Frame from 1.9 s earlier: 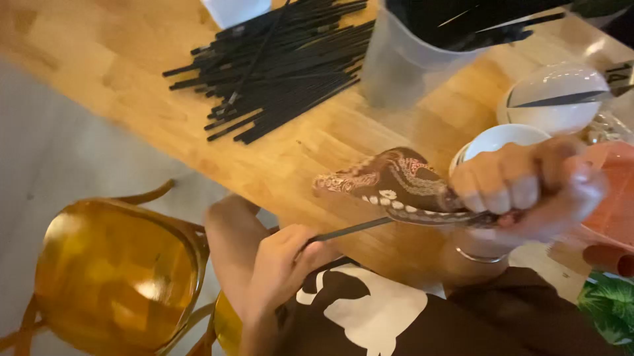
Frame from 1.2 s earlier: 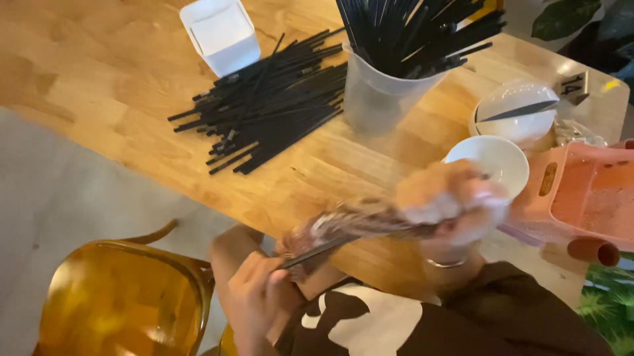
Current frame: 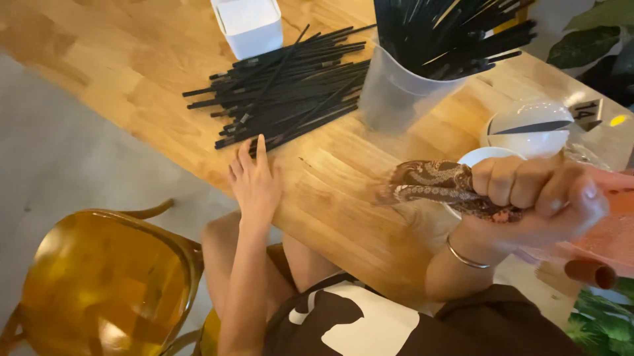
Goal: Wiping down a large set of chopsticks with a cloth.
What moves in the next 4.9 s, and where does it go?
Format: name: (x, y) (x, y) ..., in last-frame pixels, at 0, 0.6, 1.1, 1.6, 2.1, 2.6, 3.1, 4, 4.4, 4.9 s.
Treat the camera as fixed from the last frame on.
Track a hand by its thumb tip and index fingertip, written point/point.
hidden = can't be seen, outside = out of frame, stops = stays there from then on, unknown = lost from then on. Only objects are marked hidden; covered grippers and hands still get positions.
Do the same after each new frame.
brown patterned cloth: (448, 188) (467, 185) (460, 165) (315, 293) (308, 230) (335, 185) (397, 197) (421, 184) (403, 178) (392, 199)
black chopstick: hidden hidden (160, 186) (184, 263) (234, 256) (424, 149) (314, 194) hidden hidden hidden
left hand: (275, 163)/(260, 138) (421, 94)/(411, 26) (114, 193)/(130, 179) (39, 291)/(45, 274) (103, 289)/(113, 296) (333, 222)/(330, 204) (253, 224)/(255, 216) (376, 144)/(364, 97) (375, 53)/(382, 37) (348, 252)/(352, 239)
right hand: (578, 184)/(546, 205) (613, 188)/(561, 213) (599, 157)/(548, 179) (260, 288)/(271, 280) (307, 270)/(320, 258) (418, 133)/(393, 165) (626, 186)/(579, 211) (560, 158)/(528, 186) (512, 135)/(487, 166) (357, 259)/(324, 209)

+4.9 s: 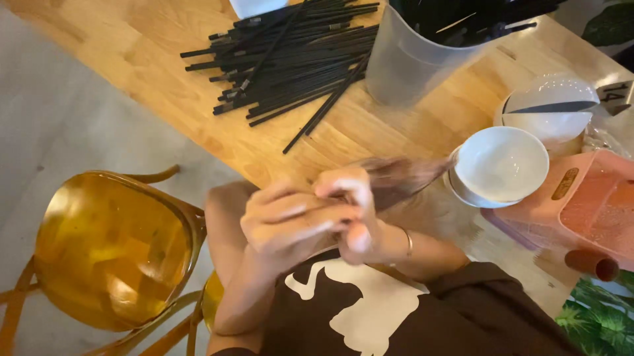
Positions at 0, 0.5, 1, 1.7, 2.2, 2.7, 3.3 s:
brown patterned cloth: (396, 178) (345, 230) (362, 207) (327, 206) (323, 189) (334, 198) (219, 213)
black chopstick: hidden (193, 227) (422, 193) (386, 163) (303, 196) (283, 193) (301, 202)
left hand: (346, 231)/(351, 217) (62, 277)/(71, 260) (330, 215)/(329, 186) (308, 214)/(308, 194) (326, 186)/(313, 186) (332, 193)/(321, 188) (145, 215)/(155, 184)
right hand: (356, 238)/(325, 186) (291, 201)/(276, 175) (548, 183)/(462, 174) (405, 156)/(404, 169) (397, 138)/(380, 159) (347, 183)/(361, 188) (312, 221)/(308, 218)

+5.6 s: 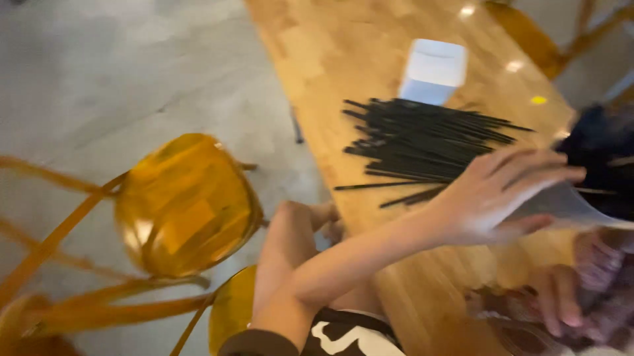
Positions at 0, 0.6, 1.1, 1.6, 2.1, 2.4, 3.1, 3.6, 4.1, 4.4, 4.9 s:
brown patterned cloth: hidden outside outside (499, 233) (567, 256) (576, 251) (580, 256) (599, 266) (594, 261) (572, 262) (519, 242)
small bunch of black chopsticks: hidden hidden (455, 136) (522, 229) (594, 247) (582, 245) (565, 246) (574, 255) (566, 244) (553, 243) (526, 226)
left hand: (538, 226)/(556, 182) (584, 215)/(600, 189) (436, 128)/(442, 115) (443, 215)/(452, 194) (443, 245)/(454, 236) (451, 244)/(452, 265) (469, 243)/(496, 256) (471, 266)/(498, 263) (463, 245)/(487, 250) (460, 248)/(476, 249) (446, 236)/(445, 238)

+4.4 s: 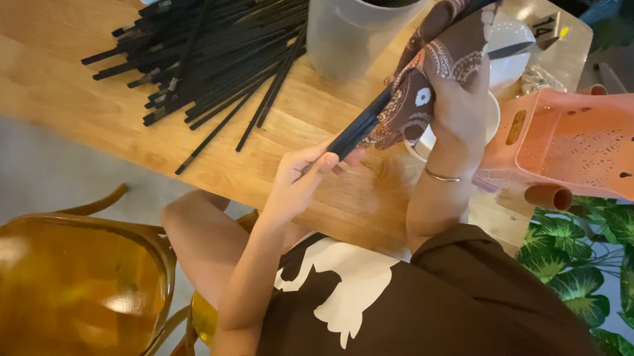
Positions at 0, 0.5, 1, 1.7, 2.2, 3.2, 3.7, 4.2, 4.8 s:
brown patterned cloth: (431, 79) (380, 100) (309, 159) (295, 207) (334, 118) (289, 170) (323, 122) (266, 171) (265, 189)
small bunch of black chopsticks: (406, 79) (374, 82) (229, 110) (112, 118) (86, 143) (77, 123) (52, 144) (31, 118) (56, 107)
left hand: (335, 159)/(350, 142) (315, 158)/(318, 156) (281, 170)/(284, 155) (244, 212)/(239, 194) (211, 215)/(208, 213) (213, 207)/(218, 197) (171, 208)/(170, 194) (148, 189)/(145, 175) (201, 191)/(203, 180)
right hand: (431, 62)/(460, 31) (383, 107)/(398, 66) (330, 165)/(322, 142) (290, 226)/(265, 195) (328, 121)/(331, 101) (284, 170)/(274, 161) (315, 116)/(305, 105) (258, 168)/(251, 140) (261, 178)/(251, 169)

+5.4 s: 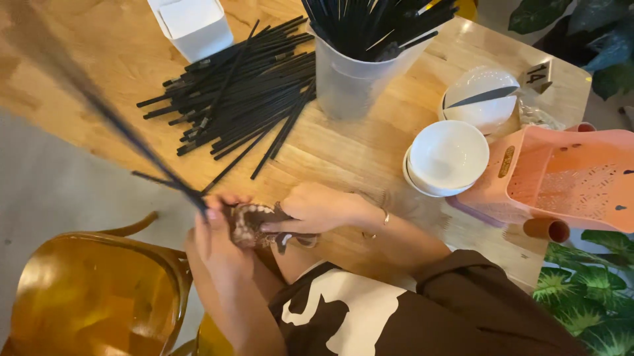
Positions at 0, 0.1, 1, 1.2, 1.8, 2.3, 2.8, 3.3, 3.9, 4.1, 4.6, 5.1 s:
brown patterned cloth: (260, 223) (270, 218) (420, 113) (418, 109) (384, 117) (300, 161) (299, 189) (297, 192) (305, 196) (303, 193) (352, 162) (338, 143)
small bunch of black chopsticks: (124, 129) (114, 184) (306, 135) (267, 114) (206, 85) (284, 178) (237, 107) (282, 120) (250, 109) (244, 132) (331, 158) (318, 147)
left hand: (209, 211)/(218, 206) (187, 204)/(194, 199) (249, 159)/(253, 144) (230, 168)/(228, 158) (228, 153)/(232, 151) (274, 196)/(283, 197) (261, 204)/(270, 187) (279, 210)/(292, 200) (272, 212)/(285, 210) (265, 207)/(279, 209) (246, 208)/(260, 217) (248, 196)/(259, 210)
right hand: (269, 228)/(297, 219) (276, 221)/(303, 213) (461, 84)/(430, 76) (461, 82)/(428, 74) (415, 86)/(385, 84) (318, 160)/(298, 156) (328, 213)/(310, 181) (293, 181)/(286, 166) (313, 186)/(304, 171) (312, 199)/(304, 185) (362, 139)/(341, 138) (356, 132)/(351, 121)

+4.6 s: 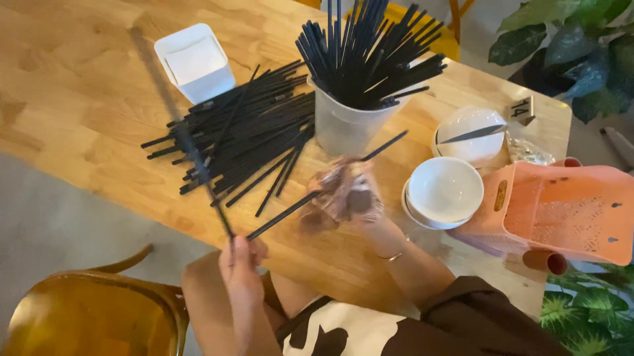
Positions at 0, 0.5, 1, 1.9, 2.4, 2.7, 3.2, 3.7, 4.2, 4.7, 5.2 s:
brown patterned cloth: (342, 193) (329, 175) (302, 203) (299, 218) (294, 239) (296, 230) (298, 250) (369, 178) (308, 222) (416, 144) (395, 145)
small bunch of black chopsticks: (322, 190) (310, 179) (295, 189) (290, 218) (353, 171) (369, 173) (354, 188) (286, 206) (360, 175) (246, 174) (235, 154)
left hand: (240, 239)/(254, 248) (243, 227)/(254, 241) (213, 239)/(224, 242) (274, 239)/(278, 256) (278, 256)/(288, 249) (267, 252)/(271, 249) (264, 253)/(265, 249) (186, 257)/(200, 252) (263, 240)/(265, 238) (217, 230)/(207, 226) (225, 229)/(204, 209)
right hand: (351, 172)/(331, 170) (345, 165)/(340, 155) (337, 187)/(334, 176) (307, 216)/(298, 215) (296, 245)/(294, 249) (307, 235)/(303, 225) (303, 226)/(304, 227) (386, 147)/(371, 157) (318, 190)/(316, 195) (457, 109)/(444, 113) (451, 111)/(439, 115)

